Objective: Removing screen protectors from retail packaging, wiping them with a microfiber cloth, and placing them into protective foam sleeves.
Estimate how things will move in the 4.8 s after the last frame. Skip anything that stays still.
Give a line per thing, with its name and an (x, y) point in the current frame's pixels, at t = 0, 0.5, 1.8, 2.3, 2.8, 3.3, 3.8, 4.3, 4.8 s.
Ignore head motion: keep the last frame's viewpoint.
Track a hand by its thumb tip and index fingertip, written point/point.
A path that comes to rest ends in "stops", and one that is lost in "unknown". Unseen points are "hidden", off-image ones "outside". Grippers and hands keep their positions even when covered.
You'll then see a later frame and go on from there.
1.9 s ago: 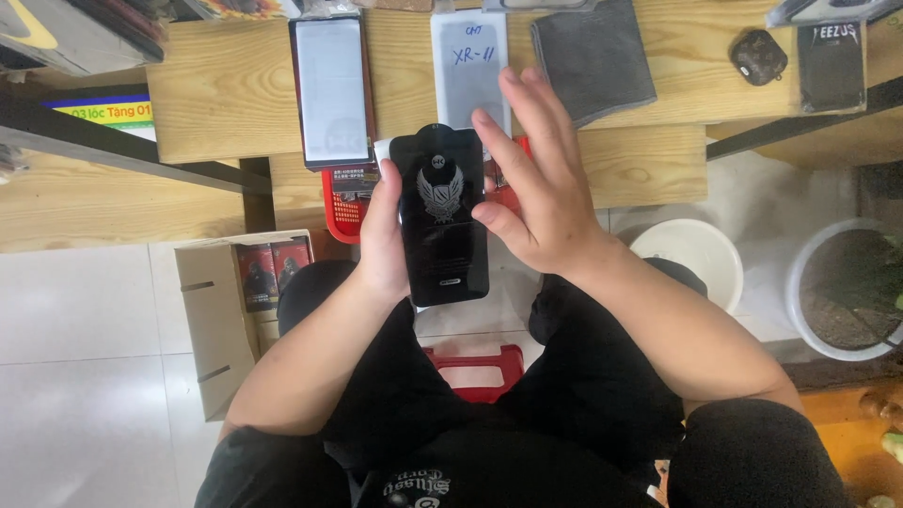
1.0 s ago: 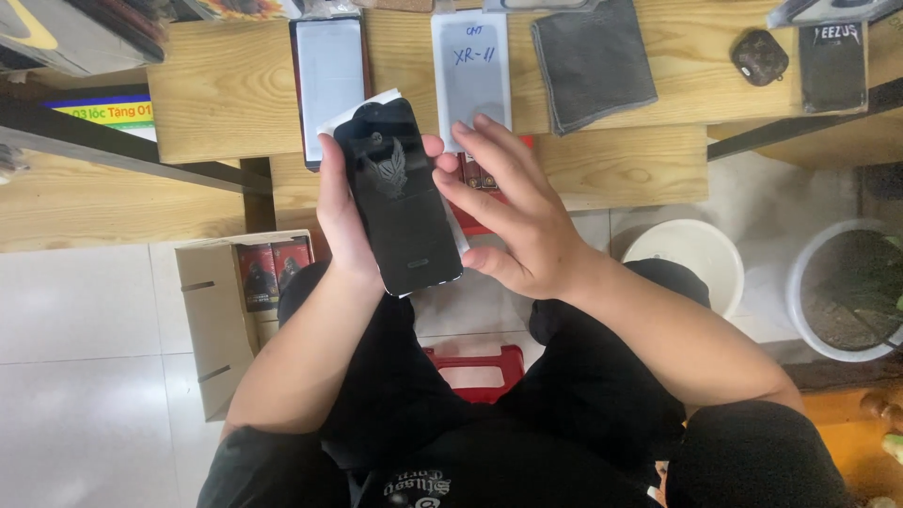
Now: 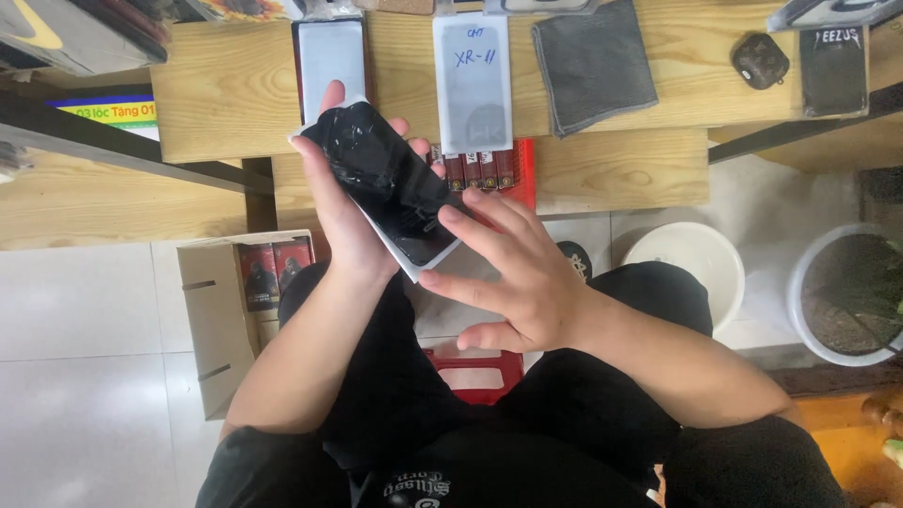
black glass screen protector: (381, 183) (386, 200) (399, 232) (404, 234) (419, 241) (454, 265) (483, 301) (494, 312) (516, 275)
white foam sleeve: (381, 195) (378, 233) (390, 266) (397, 268) (404, 272) (436, 281) (449, 314) (470, 316) (481, 303)
left hand: (294, 142)/(339, 87) (301, 159)/(349, 110) (317, 188)/(379, 153) (319, 191)/(387, 159) (359, 192)/(395, 157) (441, 224)/(443, 172) (470, 275)/(484, 207) (525, 328)/(501, 226) (520, 309)/(498, 228)
right hand: (465, 344)/(423, 281) (468, 346)/(422, 284) (486, 351)/(466, 278) (488, 359)/(464, 292) (471, 387)/(444, 330) (479, 399)/(445, 334) (506, 349)/(480, 276) (528, 324)/(504, 238) (500, 297)/(487, 224)

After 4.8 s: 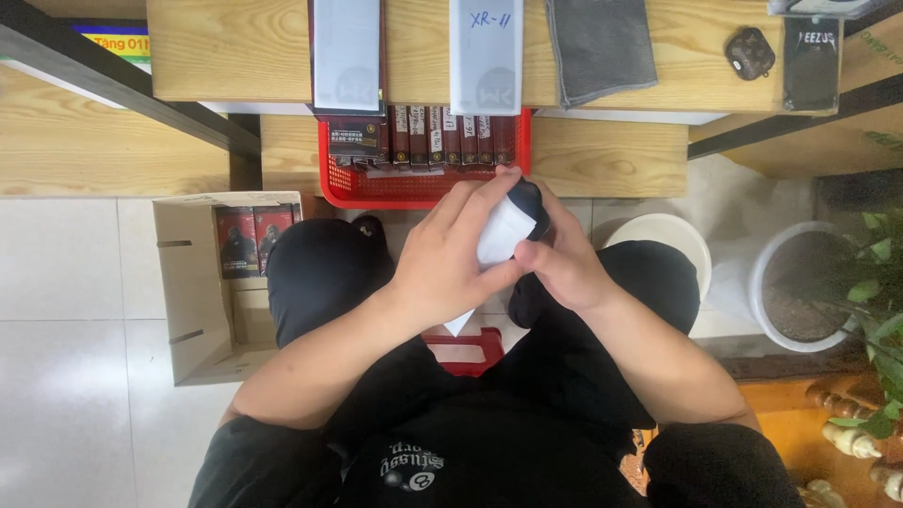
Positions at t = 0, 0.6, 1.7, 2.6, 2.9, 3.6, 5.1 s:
black glass screen protector: (528, 226) (548, 243) (564, 235) (568, 232) (569, 238) (570, 240) (563, 234)
white foam sleeve: (492, 251) (423, 220) (431, 216) (436, 217) stops
left hand: (530, 259)/(515, 178) (442, 212)/(439, 131) (442, 208)/(453, 144) (450, 203)/(463, 153) (452, 203)/(466, 156) (452, 203)/(470, 162) (454, 203)/(474, 166)
right hand: (514, 244)/(500, 178) (611, 202)/(520, 167) (633, 211)/(543, 160) (638, 187)/(545, 148) (644, 211)/(548, 159) (644, 218)/(541, 169) (622, 202)/(537, 162)

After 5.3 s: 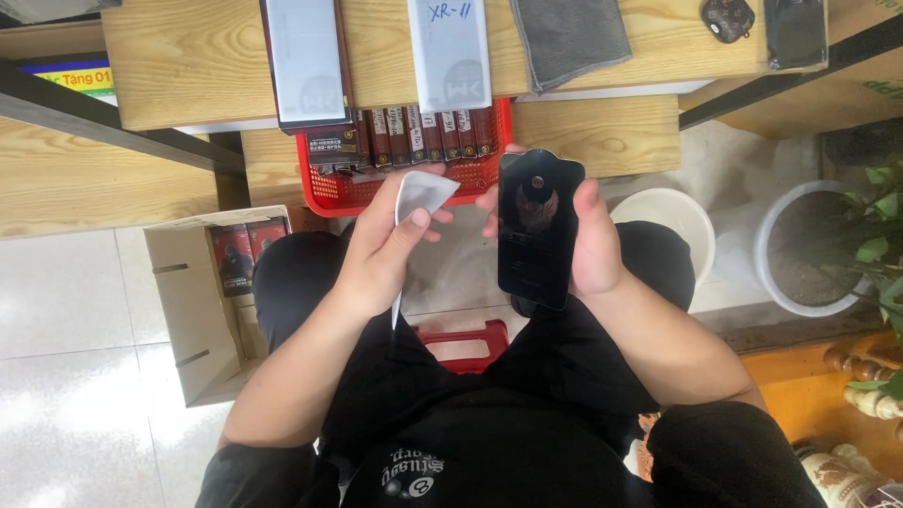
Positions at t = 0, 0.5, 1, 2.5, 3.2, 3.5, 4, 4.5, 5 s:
left hand: (420, 212)/(440, 168) (423, 212)/(442, 170) (427, 214)/(446, 170) (432, 216)/(452, 182) (434, 217)/(454, 184) (435, 217)/(455, 183) (435, 217)/(455, 183) (442, 218)/(460, 186) (441, 220)/(463, 192)
right hand: (592, 183)/(506, 154) (588, 171)/(505, 147) (588, 167)/(502, 149) (582, 160)/(507, 154) (580, 161)/(502, 157) (582, 160)/(505, 155) (576, 168)/(510, 148) (590, 220)/(533, 149) (583, 240)/(522, 159)

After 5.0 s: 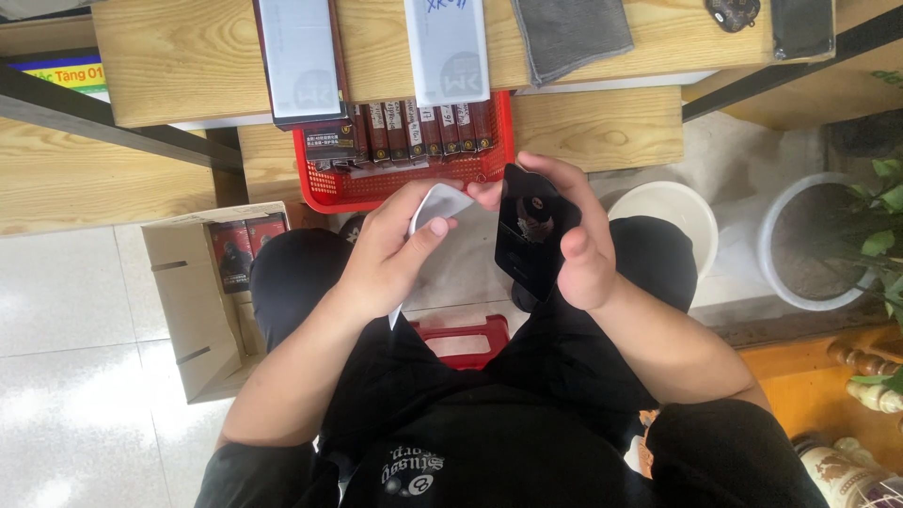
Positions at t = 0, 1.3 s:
left hand: (438, 217)/(460, 188) (447, 230)/(476, 207)

